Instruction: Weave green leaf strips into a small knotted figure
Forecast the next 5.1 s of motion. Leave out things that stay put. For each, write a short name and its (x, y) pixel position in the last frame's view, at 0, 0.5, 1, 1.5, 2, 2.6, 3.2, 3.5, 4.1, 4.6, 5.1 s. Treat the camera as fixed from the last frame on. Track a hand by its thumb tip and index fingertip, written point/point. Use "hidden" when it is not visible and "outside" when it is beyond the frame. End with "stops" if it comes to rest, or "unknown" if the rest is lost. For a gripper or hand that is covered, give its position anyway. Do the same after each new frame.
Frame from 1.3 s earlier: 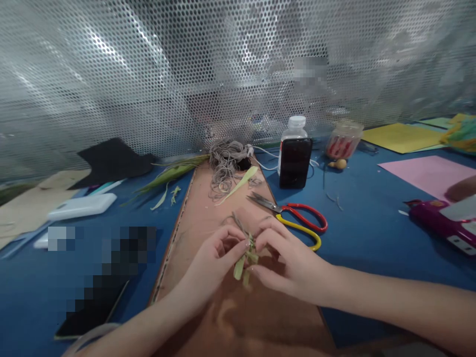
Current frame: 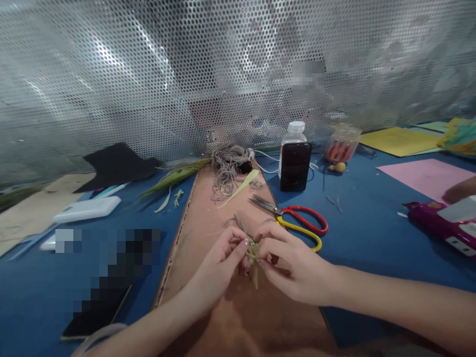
knotted green leaf strips: (253, 254) (255, 253) (254, 252) (250, 259) (253, 249) (254, 244) (255, 246) (253, 244) (249, 243) (251, 244) (253, 242)
left hand: (250, 239)/(249, 247) (252, 241)/(248, 251) (252, 241)/(249, 250) (253, 243)/(249, 251) (251, 240)/(248, 249) (250, 243)/(247, 247) (256, 250)/(252, 252) (254, 245)/(252, 249) (253, 241)/(245, 248) (252, 247)/(243, 252) (252, 249)/(244, 251)
right hand: (265, 264)/(265, 269) (270, 265)/(276, 269) (271, 266)/(276, 266) (265, 269)/(252, 266) (264, 252)/(262, 257) (259, 243)/(259, 246) (264, 242)/(260, 250) (265, 241)/(254, 246) (265, 255)/(252, 262) (263, 243)/(260, 243) (260, 239)/(258, 246)

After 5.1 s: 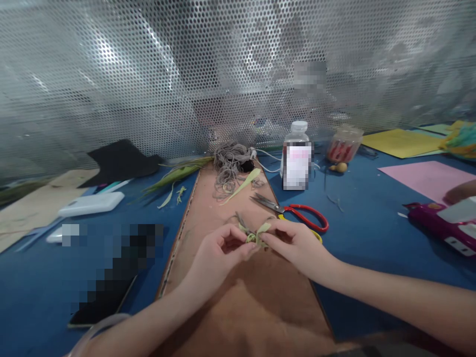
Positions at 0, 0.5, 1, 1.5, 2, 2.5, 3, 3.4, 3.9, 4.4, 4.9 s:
knotted green leaf strips: (255, 238) (254, 239) (254, 240) (255, 243) (252, 237) (253, 240) (250, 240) (253, 241) (253, 242) (252, 247) (254, 246)
right hand: (262, 235)/(259, 242) (260, 240)/(265, 252) (261, 242)/(261, 231) (261, 244)/(259, 211) (268, 254)/(257, 224) (264, 258)/(257, 256) (264, 257)/(254, 253) (262, 246)/(258, 246) (261, 245)/(256, 247) (265, 251)/(253, 252) (266, 251)/(256, 253)

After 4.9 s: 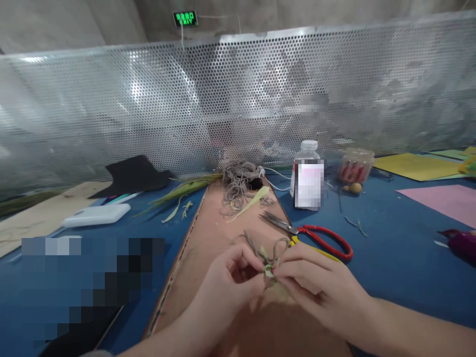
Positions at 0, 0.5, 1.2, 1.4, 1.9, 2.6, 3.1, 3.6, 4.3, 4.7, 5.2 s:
knotted green leaf strips: (269, 271) (271, 269) (275, 273) (277, 276) (277, 283) (271, 283) (270, 278) (269, 275) (267, 278) (264, 273) (258, 264)
left hand: (273, 276)/(260, 273) (274, 272)/(265, 272) (273, 284)/(275, 279) (277, 276)/(277, 281) (275, 269)/(274, 283) (270, 265)/(269, 282) (262, 256)/(262, 272) (259, 255)/(260, 269) (257, 256)/(259, 270) (252, 254)/(254, 266) (245, 244)/(245, 257)
right hand: (284, 277)/(272, 279) (287, 276)/(274, 276) (284, 277)/(272, 272) (284, 275)/(273, 274) (284, 283)/(276, 284) (285, 285)/(282, 296) (290, 269)/(278, 261) (283, 270)/(280, 272) (275, 291)/(276, 276) (276, 289)/(281, 284) (279, 283)/(276, 278)

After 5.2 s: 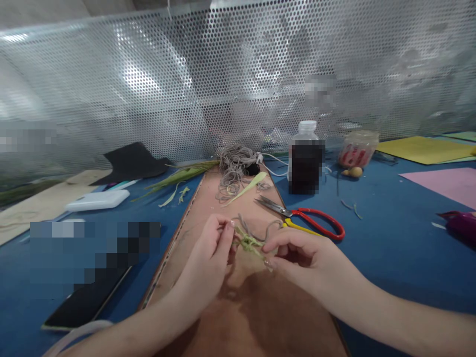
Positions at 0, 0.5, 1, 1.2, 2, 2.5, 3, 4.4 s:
knotted green leaf strips: (248, 242) (246, 236) (255, 253) (254, 253) (260, 258) (254, 250) (256, 255) (264, 267)
left hand: (235, 224)/(236, 236) (229, 216)/(229, 229) (239, 229)/(241, 242) (240, 229)/(242, 242) (256, 240)/(256, 248) (244, 229)/(244, 241) (248, 234)/(248, 244) (258, 250)/(260, 263)
right hand: (267, 259)/(264, 255) (270, 248)/(270, 247) (262, 254)/(264, 251) (261, 256)/(268, 270) (263, 258)/(271, 263) (264, 258)/(276, 263) (259, 266)/(264, 266) (259, 249)/(265, 255)

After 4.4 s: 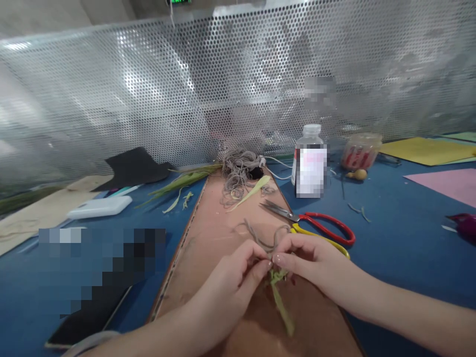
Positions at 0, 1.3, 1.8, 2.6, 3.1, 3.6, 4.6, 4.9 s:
knotted green leaf strips: (277, 277) (279, 270) (274, 265) (272, 262) (272, 269) (275, 278) (271, 266) (272, 267)
left hand: (269, 258)/(272, 271) (280, 281)/(280, 265) (269, 258)/(268, 264) (265, 254)/(264, 265) (265, 256)/(264, 265) (269, 262)/(269, 271) (260, 252)/(261, 261) (262, 253)/(264, 264)
right hand: (271, 257)/(276, 263) (284, 250)/(285, 248) (278, 261)/(275, 264) (277, 250)/(283, 261) (272, 277)/(279, 285) (272, 292)/(289, 317) (279, 274)/(290, 303) (275, 284)/(274, 269)

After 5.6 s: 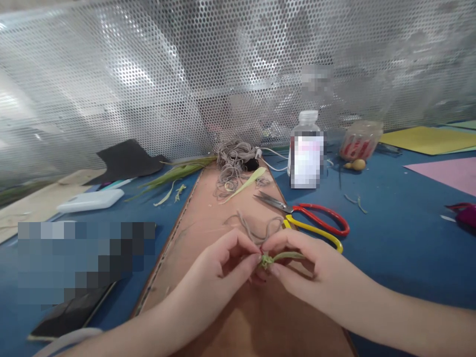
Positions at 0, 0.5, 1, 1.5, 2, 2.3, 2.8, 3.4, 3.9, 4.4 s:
knotted green leaf strips: (266, 261) (271, 265) (270, 262) (265, 270) (265, 264) (266, 263) stops
left hand: (259, 254)/(258, 262) (264, 262)/(260, 275) (260, 261)/(259, 270) (265, 255)/(261, 273) (263, 254)/(261, 269) (263, 254)/(265, 270) (261, 251)/(258, 267) (259, 255)/(255, 270) (260, 255)/(259, 268) (257, 256)/(262, 267)
right hand: (271, 267)/(259, 260) (273, 271)/(269, 276) (276, 267)/(274, 267) (270, 276)/(270, 278) (272, 269)/(270, 270) (263, 268)/(269, 266) (269, 255)/(269, 269) (272, 244)/(273, 255) (263, 267)/(263, 258) (269, 260)/(266, 254)

